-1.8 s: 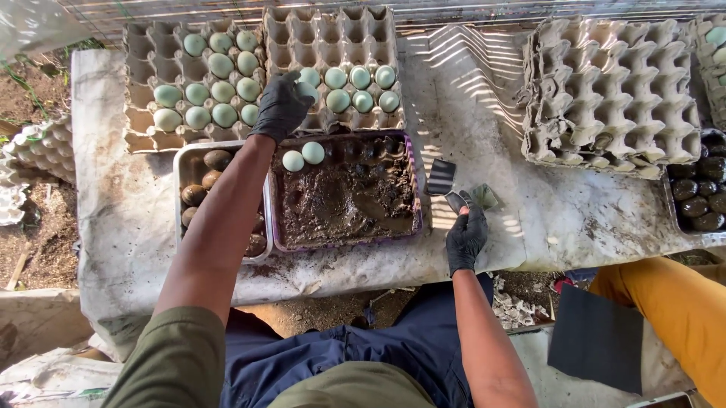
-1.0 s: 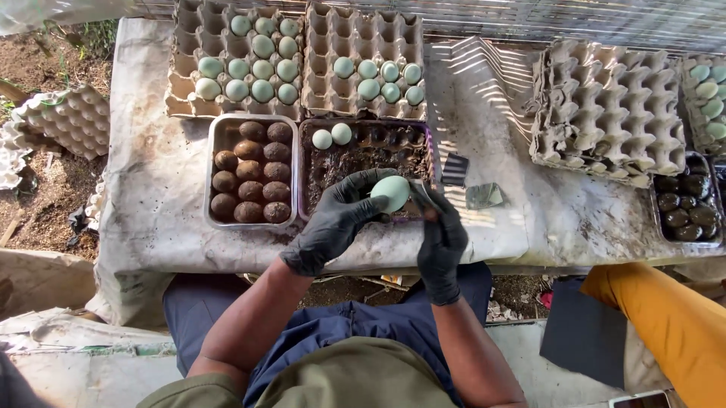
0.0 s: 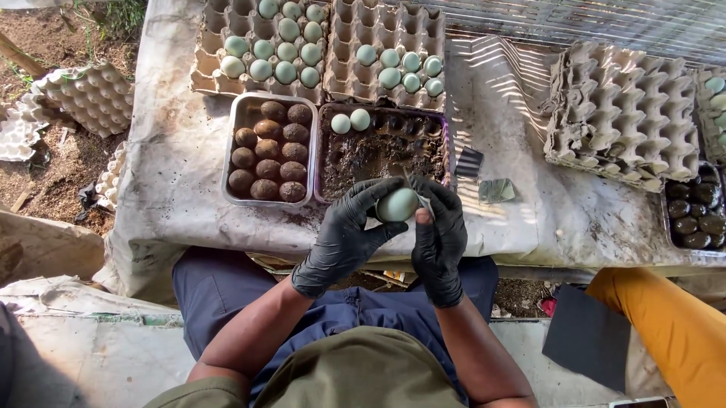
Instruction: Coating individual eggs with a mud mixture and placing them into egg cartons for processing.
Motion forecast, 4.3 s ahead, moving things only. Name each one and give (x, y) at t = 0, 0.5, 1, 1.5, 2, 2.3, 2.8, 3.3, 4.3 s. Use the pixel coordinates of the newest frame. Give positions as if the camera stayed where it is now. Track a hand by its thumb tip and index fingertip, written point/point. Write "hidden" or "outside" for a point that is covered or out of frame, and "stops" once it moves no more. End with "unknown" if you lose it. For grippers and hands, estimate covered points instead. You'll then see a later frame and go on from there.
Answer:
pale blue-green egg: (397, 204) (397, 187) (401, 204) (397, 195) (392, 185) (396, 192) (395, 189) (394, 186) (384, 168)
small gray-green sandpaper piece: (424, 204) (422, 193) (420, 182) (384, 190) (413, 182) (415, 174) (382, 182) (411, 177) (411, 183)
left hand: (407, 223)/(398, 180) (392, 205)/(389, 172) (408, 222)/(401, 179) (401, 207)/(392, 172) (401, 207)/(388, 158) (408, 211)/(395, 167) (401, 194)/(393, 160) (404, 209)/(392, 160) (399, 187)/(382, 144)
right hand: (418, 208)/(424, 190) (382, 232)/(372, 206) (417, 196)/(418, 174) (392, 222)/(378, 190) (412, 202)/(414, 175) (414, 198)/(419, 172) (390, 213)/(385, 186) (420, 200)/(427, 181) (421, 215)/(429, 197)

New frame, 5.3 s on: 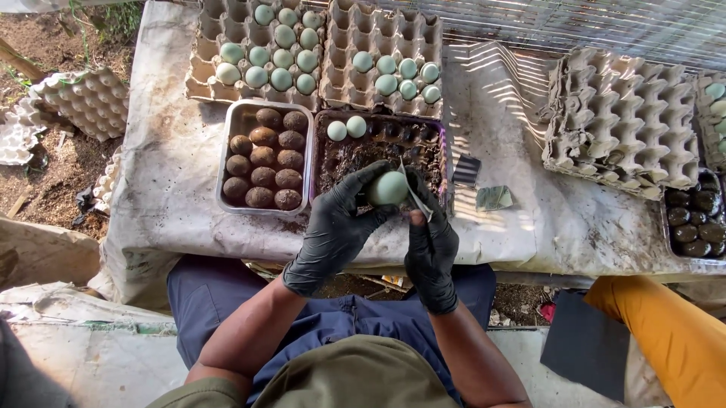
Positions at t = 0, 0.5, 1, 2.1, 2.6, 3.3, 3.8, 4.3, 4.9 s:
small gray-green sandpaper piece: (414, 192) (408, 182) (394, 184) (414, 189) (410, 179) (417, 189) (409, 179) (401, 180) (387, 192)
left hand: (398, 210)/(386, 165) (401, 212)/(386, 167) (403, 215)/(392, 174) (395, 205)/(375, 155) (405, 214)/(388, 167) (398, 198)/(380, 154) (408, 212)/(392, 172) (394, 200)/(385, 166) (398, 202)/(389, 163)
right hand: (404, 199)/(419, 180) (402, 207)/(410, 182) (405, 206)/(399, 175) (422, 200)/(417, 183) (412, 201)/(412, 176) (406, 204)/(413, 179) (422, 204)/(408, 163) (418, 210)/(399, 166) (414, 208)/(385, 176)

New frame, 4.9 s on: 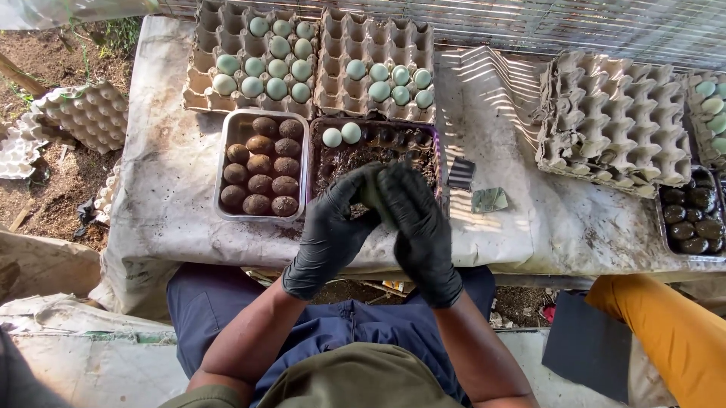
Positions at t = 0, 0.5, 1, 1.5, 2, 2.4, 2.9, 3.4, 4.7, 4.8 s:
pale blue-green egg: (371, 190) (370, 178) (379, 184) (381, 187) (363, 181) (386, 197) (383, 198) (376, 192) (381, 207) (373, 192)
small gray-green sandpaper piece: (380, 195) (399, 203) (397, 170) (400, 168) (413, 183) (401, 188) (396, 201) hidden (387, 191) (392, 206)
left hand: (390, 205)/(380, 167) (385, 196)/(365, 152) (395, 206)/(371, 161) (396, 208)/(379, 166) (364, 183)/(359, 152) (400, 217)/(388, 169) (396, 213)/(382, 165) (393, 213)/(377, 168) (400, 223)/(386, 180) (392, 216)/(376, 168)
right hand: (407, 211)/(377, 179) (410, 212)/(392, 174) (414, 206)/(396, 162) (417, 194)/(400, 153) (405, 195)/(407, 167) (402, 209)/(399, 172) (399, 218)/(389, 185) (394, 221)/(380, 184) (394, 212)/(378, 174) (394, 216)/(388, 183)

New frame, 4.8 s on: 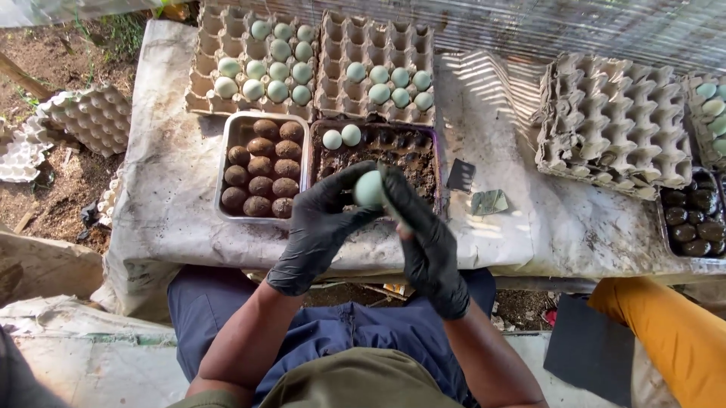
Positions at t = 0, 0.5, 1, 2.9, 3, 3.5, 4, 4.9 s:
pale blue-green egg: (371, 190) (385, 209) (366, 189) (362, 190) (361, 200) (377, 213) (377, 208) (362, 210)
small gray-green sandpaper piece: (390, 204) (399, 191) (392, 199) hidden hidden (414, 199) (393, 197) (378, 202)
left hand: (391, 214)/(375, 166) (391, 221)/(386, 179) (377, 208)/(363, 164) (360, 204)/(355, 165) (361, 210)/(354, 168) (390, 240)/(375, 183) (390, 235)/(375, 184) (380, 221)/(368, 188)

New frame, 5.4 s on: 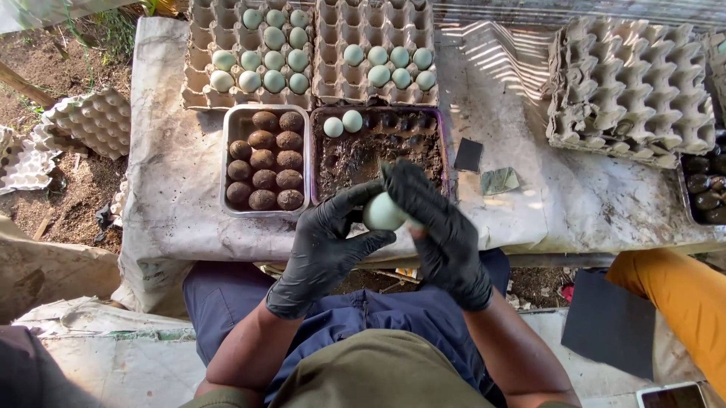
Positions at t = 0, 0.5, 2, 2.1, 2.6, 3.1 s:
pale blue-green egg: (385, 212) (365, 201) (377, 215) (363, 198) (374, 214) (364, 191)
small gray-green sandpaper piece: (390, 187) (381, 206) (392, 201) (384, 212) (382, 190) (380, 238)
left hand: (396, 232)/(380, 178) (391, 219)/(375, 175) (384, 233)/(376, 180) (370, 214)/(367, 169) (367, 216)/(371, 179) (372, 209)/(370, 164)
right hand: (399, 228)/(384, 195) (396, 230)/(376, 193) (398, 233)/(378, 200) (392, 244)/(374, 210) (402, 248)/(371, 213) (403, 252)/(371, 217)

